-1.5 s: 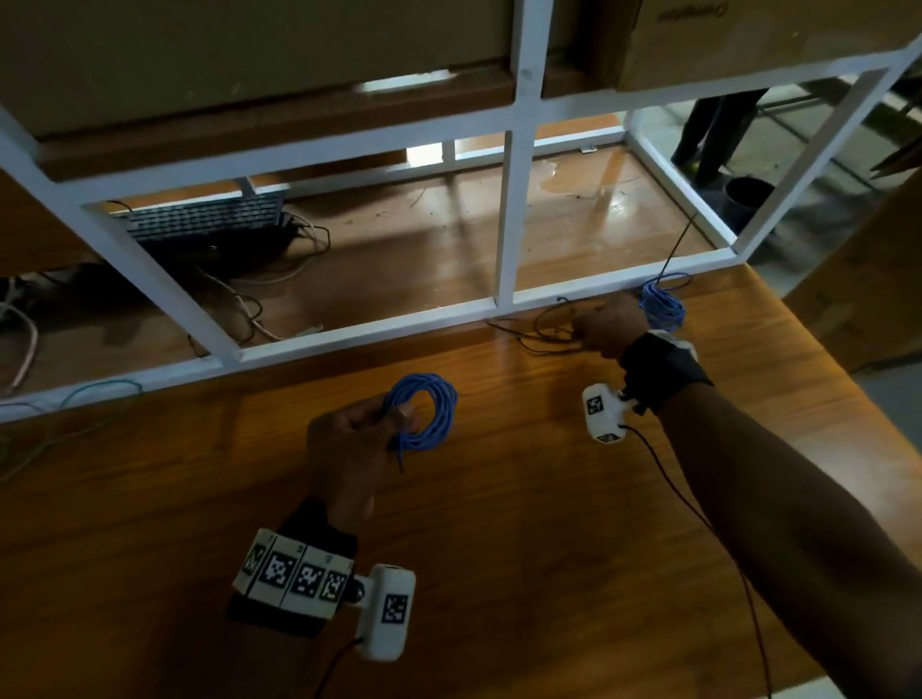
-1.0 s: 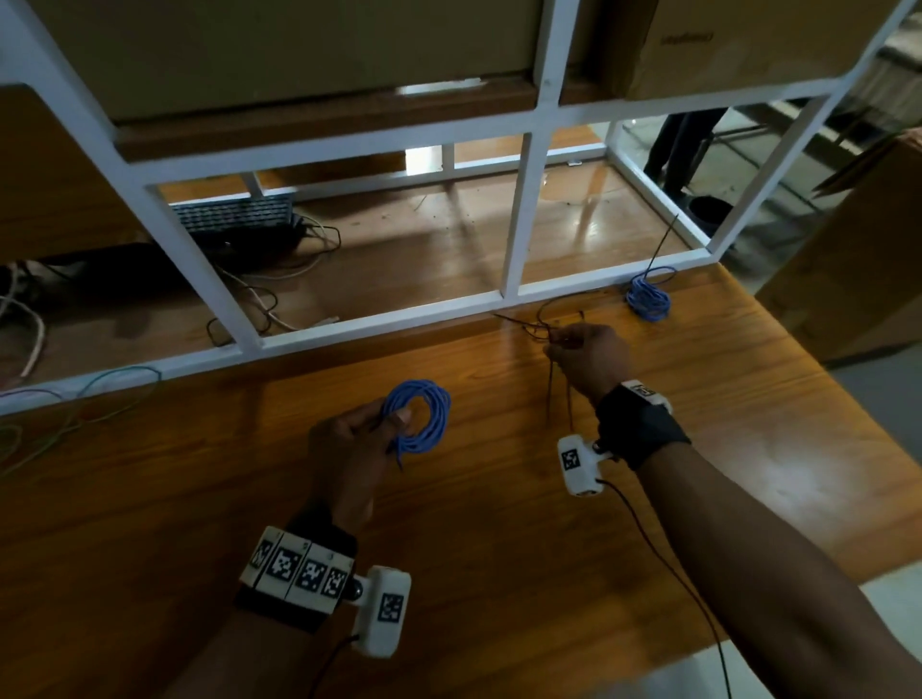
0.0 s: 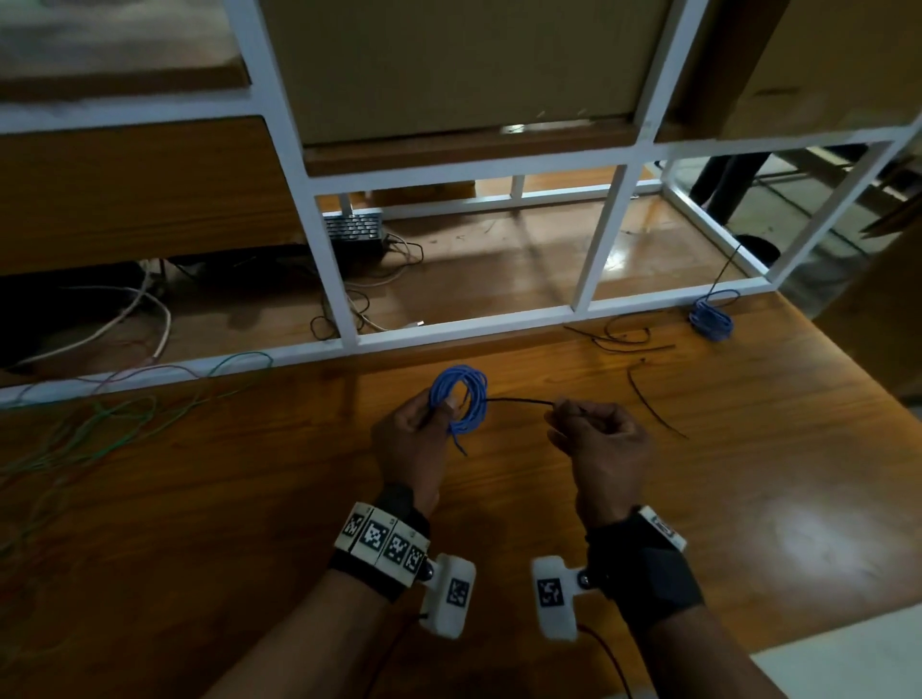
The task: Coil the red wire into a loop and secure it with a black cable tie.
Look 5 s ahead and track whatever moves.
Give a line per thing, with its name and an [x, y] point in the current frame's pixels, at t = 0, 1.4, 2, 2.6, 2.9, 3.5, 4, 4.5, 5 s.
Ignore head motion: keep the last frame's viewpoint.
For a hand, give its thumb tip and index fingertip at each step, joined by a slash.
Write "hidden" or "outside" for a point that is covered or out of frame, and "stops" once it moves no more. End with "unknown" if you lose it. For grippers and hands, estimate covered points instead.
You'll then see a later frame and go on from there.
blue wire coil: [458, 399] [434, 420] [419, 419] [424, 419] [464, 427] [446, 407] [473, 445] [481, 468] [479, 471]
black cable tie: [530, 402] [494, 425] [478, 418] [476, 428] [462, 426] [455, 419] [470, 425] [479, 424] [473, 430]
left hand: [455, 399]/[449, 386] [434, 419]/[397, 400] [419, 418]/[393, 422] [426, 418]/[402, 437] [459, 432]/[431, 447] [446, 409]/[420, 397] [473, 437]/[467, 422] [481, 460]/[481, 444] [475, 461]/[474, 440]
right hand: [562, 404]/[572, 409] [526, 438]/[534, 444] [515, 433]/[527, 441] [507, 437]/[518, 445] [488, 440]/[497, 444] [487, 447]/[492, 433] [494, 422]/[506, 396] [492, 427]/[492, 409] [492, 431]/[493, 412]

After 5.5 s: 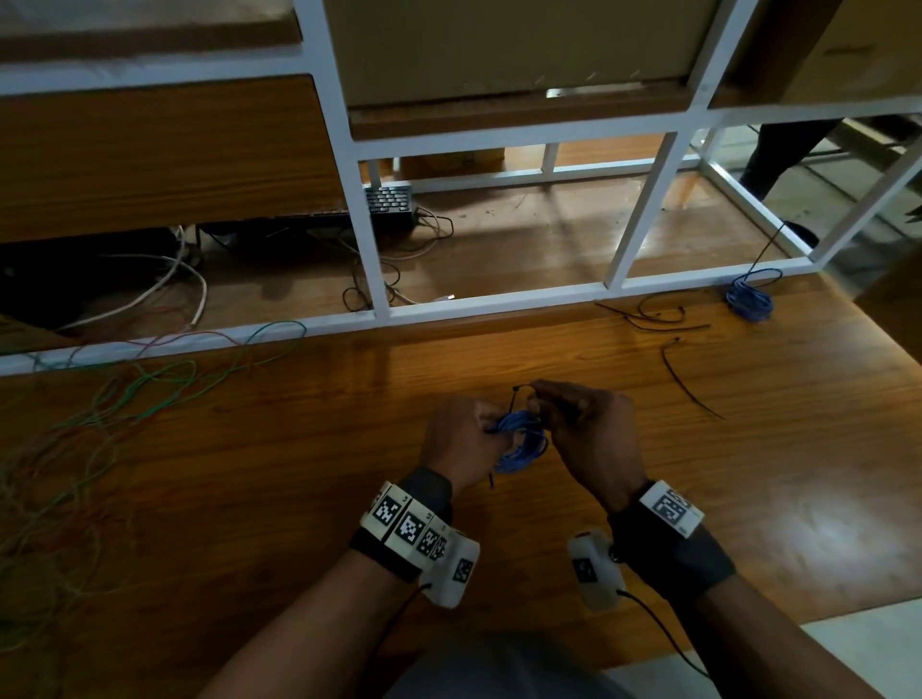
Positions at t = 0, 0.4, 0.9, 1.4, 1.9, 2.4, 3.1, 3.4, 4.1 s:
blue wire coil: [519, 441] [518, 440] [511, 434] [524, 441] [540, 468] [548, 470] [641, 374] [785, 302] [782, 284]
black cable tie: [514, 399] [514, 401] [509, 404] [531, 394] [561, 403] [565, 409] [626, 302] [696, 285] [817, 256]
left hand: [521, 434]/[514, 414] [521, 432]/[516, 416] [517, 424]/[505, 384] [522, 435]/[525, 397] [541, 448]/[548, 417] [552, 449]/[559, 437] [639, 346]/[636, 350] [679, 336]/[669, 327] [638, 309]/[632, 307]
right hand: [539, 400]/[537, 380] [536, 403]/[534, 387] [531, 417]/[523, 407] [547, 358]/[542, 370] [600, 349]/[591, 335] [597, 346]/[592, 342] [667, 379]/[655, 383] [804, 322]/[800, 325] [797, 284]/[804, 311]

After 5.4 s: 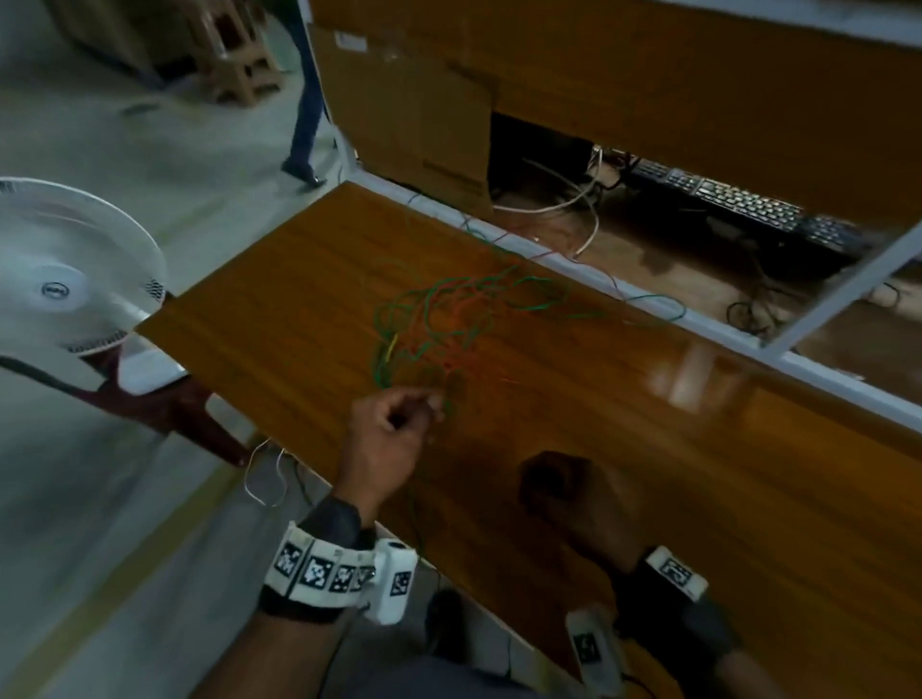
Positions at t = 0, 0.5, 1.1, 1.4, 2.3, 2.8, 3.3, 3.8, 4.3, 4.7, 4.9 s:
thin red wire: [464, 329] [450, 334] [495, 339] [491, 332] [510, 324] [536, 313] [525, 310] [520, 322] [516, 323] stops
tangled green wires: [428, 317] [428, 317] [428, 317] [452, 314] [472, 314] [470, 312] [471, 311] [472, 317] [472, 317] [466, 314] [467, 311]
left hand: [433, 402]/[442, 399] [471, 444]/[465, 419] [457, 409]/[454, 416] [483, 387]/[468, 388] [613, 377]/[594, 357] [582, 366]/[570, 346] [586, 361]/[586, 357] [591, 397]/[589, 380] [616, 371]/[613, 357] [622, 345]/[613, 333] [624, 334]/[612, 336]
right hand: [530, 490]/[526, 498] [495, 411]/[500, 400] [648, 466]/[645, 454] [630, 464]/[631, 440] [723, 426]/[716, 437] [790, 446]/[767, 448] [736, 425]/[719, 423] [731, 434]/[710, 414] [725, 418]/[704, 404] [716, 403]/[701, 396] [706, 366]/[737, 357]

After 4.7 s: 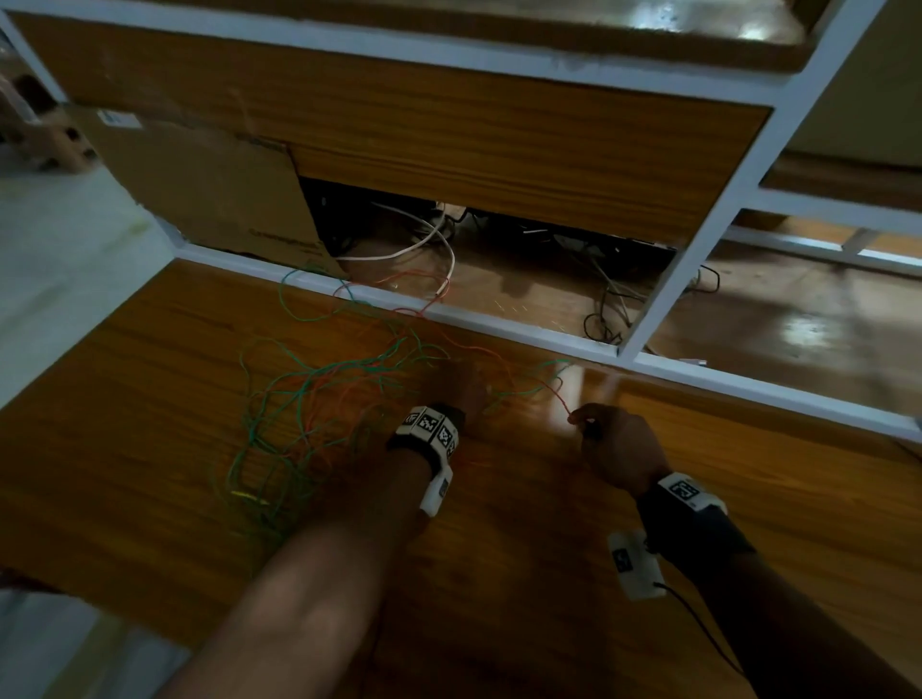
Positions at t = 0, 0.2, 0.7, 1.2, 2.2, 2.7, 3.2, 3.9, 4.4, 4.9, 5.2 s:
thin red wire: [382, 380] [372, 383] [438, 326] [416, 314] [563, 416] [636, 482] [641, 545] [593, 428] [524, 442] [510, 391] [481, 417]
tangled green wires: [317, 395] [314, 393] [303, 397] [289, 402] [337, 409] [365, 438] [411, 428] [370, 405] [360, 426] [312, 410] [327, 417]
left hand: [488, 386]/[480, 373] [486, 376]/[478, 378] [388, 328]/[389, 332] [441, 310]/[447, 313] [508, 435]/[486, 401] [606, 480]/[598, 420] [583, 488]/[582, 486] [450, 401]/[464, 390] [494, 452]/[509, 442] [411, 377]/[411, 374] [455, 418]/[455, 409]
right hand: [583, 426]/[571, 419] [561, 397]/[590, 377] [584, 377]/[581, 389] [466, 386]/[466, 359] [734, 428]/[707, 425] [701, 491]/[673, 490] [766, 619]/[769, 669] [836, 487]/[808, 512] [537, 462]/[538, 457] [704, 423]/[684, 423] [567, 454]/[585, 397]

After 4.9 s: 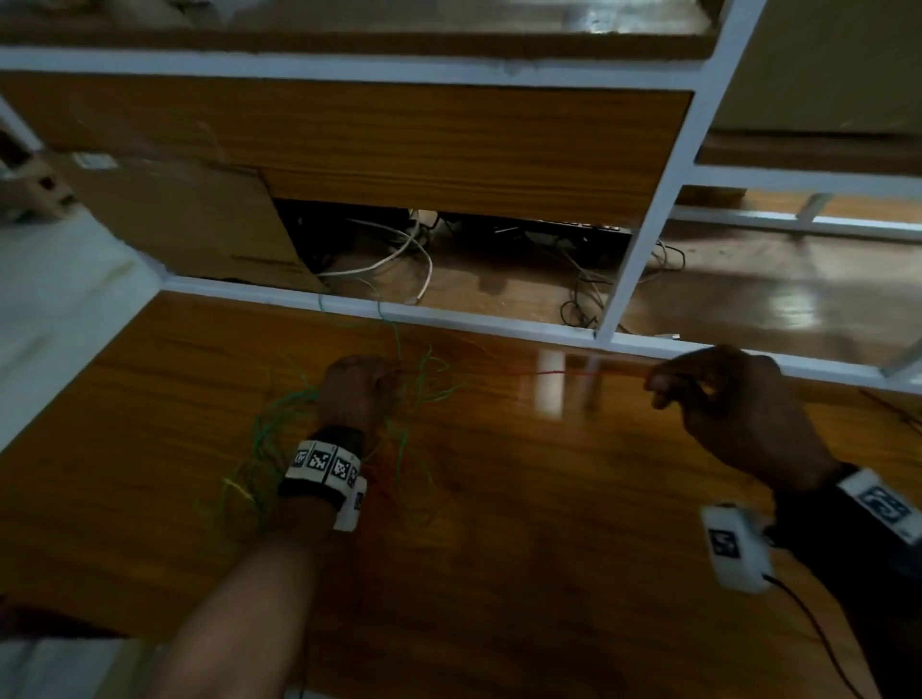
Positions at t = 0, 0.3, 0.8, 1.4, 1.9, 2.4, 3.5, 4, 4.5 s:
thin red wire: [490, 376] [467, 406] [481, 386] [482, 384] [490, 374] [525, 370] [543, 424] [545, 344] [512, 406]
tangled green wires: [305, 414] [320, 419] [305, 407] [308, 410] [306, 407] [301, 411] [336, 431] [338, 408] [321, 423]
left hand: [397, 375]/[398, 373] [442, 409]/[443, 402] [389, 392]/[400, 378] [447, 388]/[447, 389] [407, 354]/[405, 362] [498, 358]/[514, 352] [540, 421]/[541, 417] [424, 375]/[430, 383] [508, 400]/[505, 403]
right hand: [667, 383]/[649, 384] [549, 429]/[561, 375] [557, 359]/[533, 370] [467, 396]/[476, 404] [569, 347]/[548, 362] [614, 334]/[604, 349] [653, 453]/[656, 383] [702, 316]/[689, 341] [525, 417]/[520, 398]

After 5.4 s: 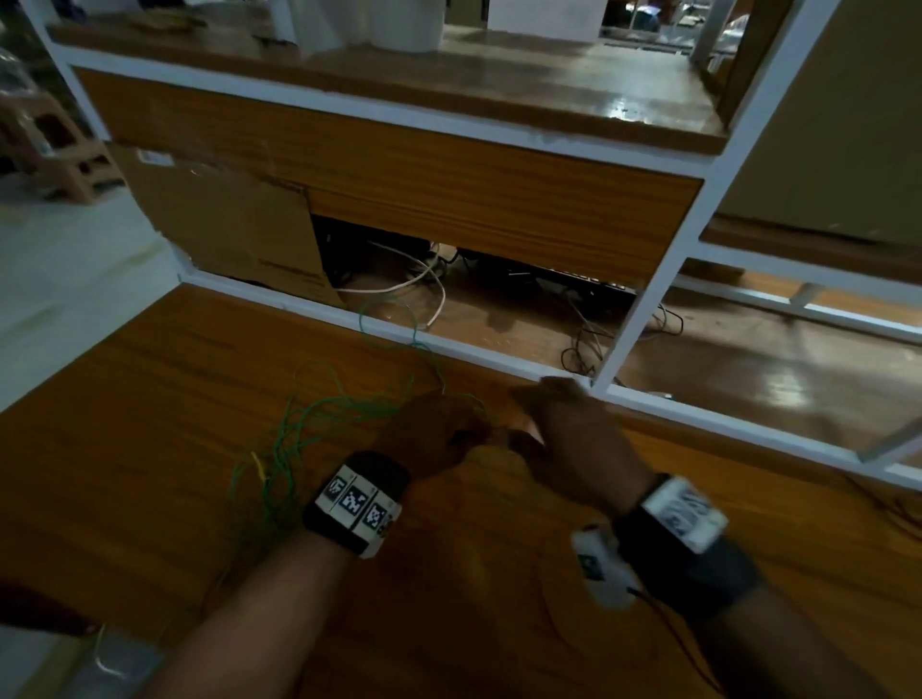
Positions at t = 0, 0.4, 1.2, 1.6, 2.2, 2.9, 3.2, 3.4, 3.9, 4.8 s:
thin red wire: [497, 442] [493, 429] [527, 463] [503, 518] [475, 463] [439, 474] [424, 491] [443, 481] [627, 535] [721, 690]
tangled green wires: [314, 425] [312, 430] [335, 422] [339, 411] [332, 415] [330, 417] [338, 413] [360, 407] [349, 424] [349, 424]
left hand: [487, 431]/[484, 436] [450, 399]/[453, 394] [487, 420]/[488, 420] [430, 393]/[431, 392] [404, 394]/[414, 386] [422, 424]/[429, 429] [368, 417]/[378, 402] [367, 403]/[371, 399] [611, 532]/[604, 537] outside/[729, 676]
right hand: [505, 436]/[507, 401] [536, 394]/[518, 395] [625, 364]/[599, 366] [728, 395]/[722, 355] [518, 395]/[503, 407] [457, 437]/[462, 446] [495, 409]/[485, 431] [576, 373]/[564, 399] [662, 502]/[640, 496] outside

